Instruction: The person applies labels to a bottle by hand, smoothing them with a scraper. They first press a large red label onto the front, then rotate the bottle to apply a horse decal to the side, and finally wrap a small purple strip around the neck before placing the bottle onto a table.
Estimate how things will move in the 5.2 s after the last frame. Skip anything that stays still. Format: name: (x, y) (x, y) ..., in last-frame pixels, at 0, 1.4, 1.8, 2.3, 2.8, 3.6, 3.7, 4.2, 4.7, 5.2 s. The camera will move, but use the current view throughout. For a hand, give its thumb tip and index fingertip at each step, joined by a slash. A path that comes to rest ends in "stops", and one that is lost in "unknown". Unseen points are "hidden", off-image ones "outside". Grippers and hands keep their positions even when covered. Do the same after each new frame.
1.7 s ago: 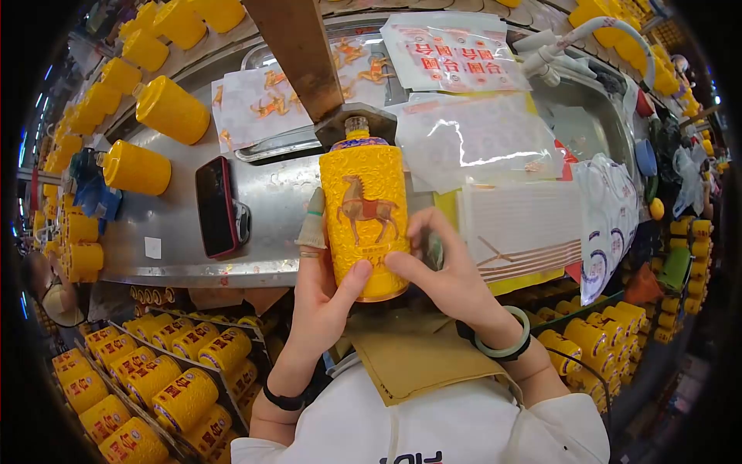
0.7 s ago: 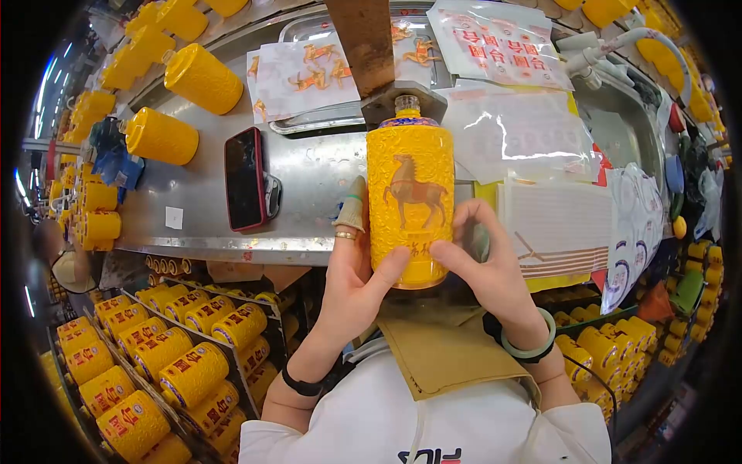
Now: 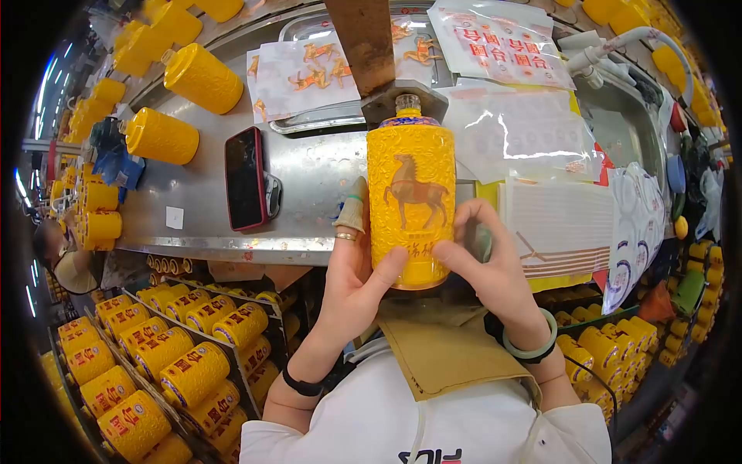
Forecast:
green and black scraper: (479, 240) (497, 235) (480, 241) (474, 206) (445, 204) (429, 204) (451, 197) (468, 233) stops
right hand: (433, 248)/(454, 230) (451, 242)/(464, 220) (431, 251)/(453, 232) (482, 214)/(492, 174) (471, 204)/(446, 176) (452, 202)/(421, 172) (478, 195)/(452, 166) (432, 248)/(453, 210) stops

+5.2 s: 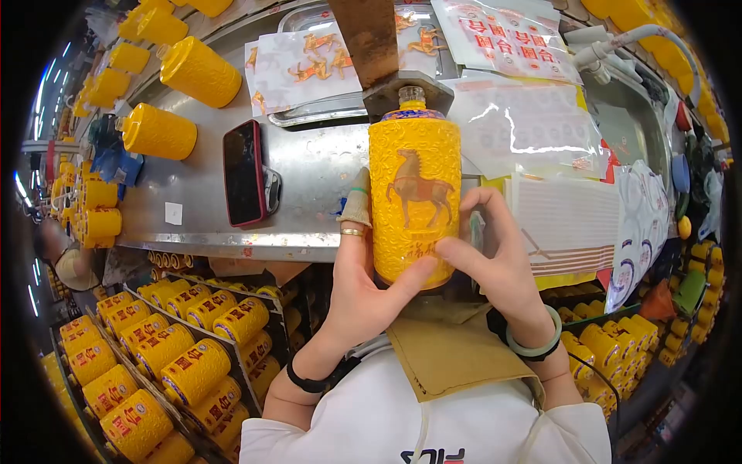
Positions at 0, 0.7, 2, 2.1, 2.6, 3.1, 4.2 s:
green and black scraper: (477, 230) (465, 203) (487, 261) (467, 277) (447, 283) (487, 267) (441, 280)
left hand: (423, 258)/(383, 175) (427, 255)/(383, 175) (408, 228)/(378, 163) (396, 222)/(379, 166) (351, 222)/(376, 182) (450, 316)/(422, 240) (414, 268)/(392, 234)
right hand: (437, 245)/(461, 211) (496, 198)/(479, 145) (490, 253)/(491, 234) (476, 266)/(478, 246) (453, 270)/(457, 250) (493, 255)/(498, 239) (444, 263)/(447, 246)

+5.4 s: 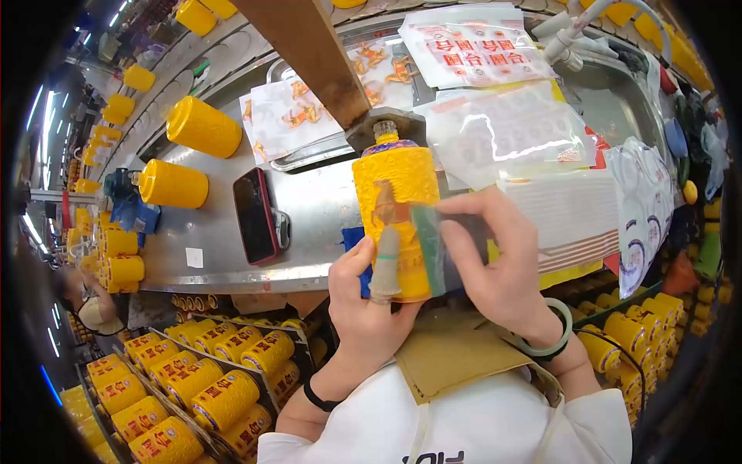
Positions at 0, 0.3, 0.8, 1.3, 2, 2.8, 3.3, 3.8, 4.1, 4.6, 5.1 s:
yellow bottle with horse decal: (399, 216) (401, 218) (399, 220) (400, 221) (400, 219) (398, 218) (400, 220) (400, 220) (401, 219) (403, 218) (467, 298)
green and black scraper: (441, 246) (484, 221) (467, 202) (396, 140) (459, 210) (461, 207) (434, 223) (413, 124) (467, 124) (530, 219) (533, 162)
left hand: (422, 284)/(388, 238) (433, 288)/(387, 221) (421, 273)/(377, 214) (419, 285)/(361, 230) (413, 286)/(393, 237) (405, 283)/(394, 249) (412, 280)/(361, 235) (414, 286)/(367, 239) (416, 291)/(359, 236) (403, 213)/(388, 191) (445, 307)/(450, 235)
right hand: (455, 224)/(451, 208) (487, 202)/(488, 188) (478, 191)/(472, 165) (415, 149)/(388, 119) (465, 199)/(475, 170) (466, 191)/(475, 170) (442, 212)/(441, 188) (433, 146)/(400, 123) (473, 124)/(461, 85) (496, 212)/(499, 215) (503, 169)/(496, 148)

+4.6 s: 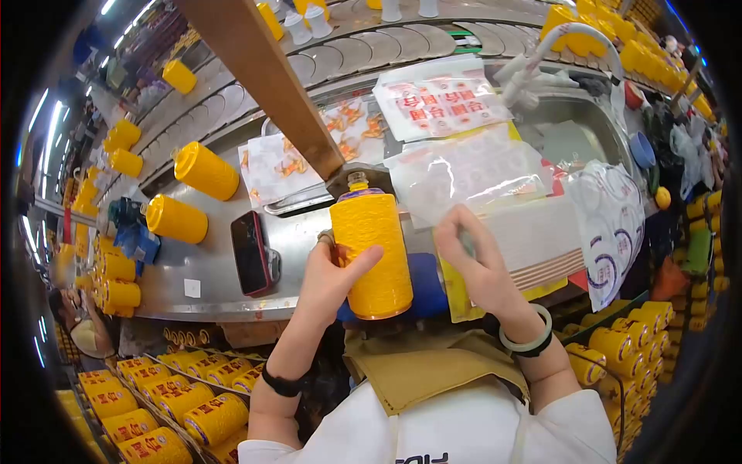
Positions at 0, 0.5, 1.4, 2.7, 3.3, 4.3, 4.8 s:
yellow bottle with horse decal: (371, 251) (416, 305) (416, 308) (614, 379) hidden hidden hidden
green and black scraper: (466, 241) (459, 196) (509, 225) hidden (665, 341) hidden hidden
plain yellow bottle: hidden hidden hidden hidden (176, 98) (249, 61) (277, 52)
left hand: (369, 245)/(360, 230) (392, 307)/(406, 260) (400, 303)/(415, 272) (522, 314)/(547, 265) (191, 164)/(158, 167) (203, 150)/(181, 154) (204, 150)/(181, 154)
right hand: (435, 237)/(440, 240) (430, 203)/(429, 189) (473, 226)/(464, 215) (620, 379)/(620, 382) (667, 317)/(676, 322) (250, 56)/(240, 31) (282, 55)/(279, 25)

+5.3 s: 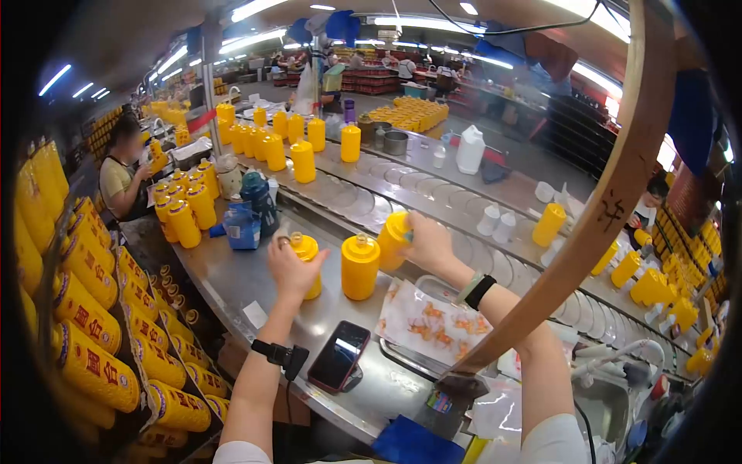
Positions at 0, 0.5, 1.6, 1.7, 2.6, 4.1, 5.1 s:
green and black scraper: (409, 235) (394, 247) (485, 463) outside outside (574, 405) (605, 405)
plain yellow bottle: (304, 267) (300, 266) (430, 420) (446, 438) (435, 425) (440, 428) (465, 432)
plain yellow bottle: (394, 240) (385, 260) stops
left hand: (318, 249)/(284, 228) (319, 258)/(289, 243) (417, 384)/(451, 379) (449, 408)/(466, 403) (455, 436)/(446, 402) (457, 438)/(448, 401) (467, 420)/(465, 377)
right hand: (400, 251)/(411, 224) (391, 267)/(394, 237) outside/(481, 435) outside/(485, 440) (522, 463)/(530, 459) (568, 414)/(570, 410) (592, 401)/(587, 397)

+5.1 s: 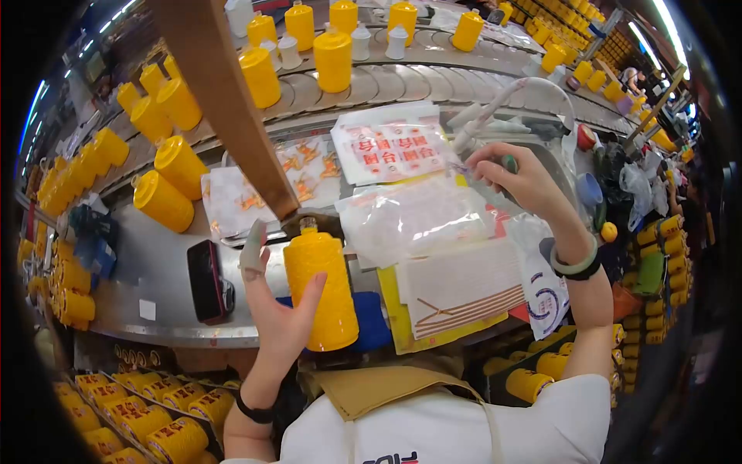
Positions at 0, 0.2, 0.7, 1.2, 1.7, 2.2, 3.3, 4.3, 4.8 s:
green and black scraper: (507, 168) (471, 203) (457, 225) (405, 255) (401, 224) (349, 224) (353, 221) (366, 244) (362, 247)
small purple decal strip: (459, 166) (402, 209) (387, 221) (361, 260) (362, 229) (298, 238) (308, 239) stops
left hand: (313, 272)/(260, 229) (355, 254)/(342, 199) (346, 249)/(349, 231) (351, 263)/(342, 236) (326, 286)/(287, 243) (337, 288)/(285, 246) (331, 280)/(291, 241) (333, 281)/(298, 237) (335, 282)/(299, 234)
right hand: (482, 169)/(472, 167) (430, 198)/(417, 198) (427, 208)/(416, 207) (374, 263)/(365, 247) (374, 227)/(368, 221) (337, 227)/(304, 226) (348, 233)/(312, 234) (356, 242)/(321, 235) (350, 243)/(316, 234)

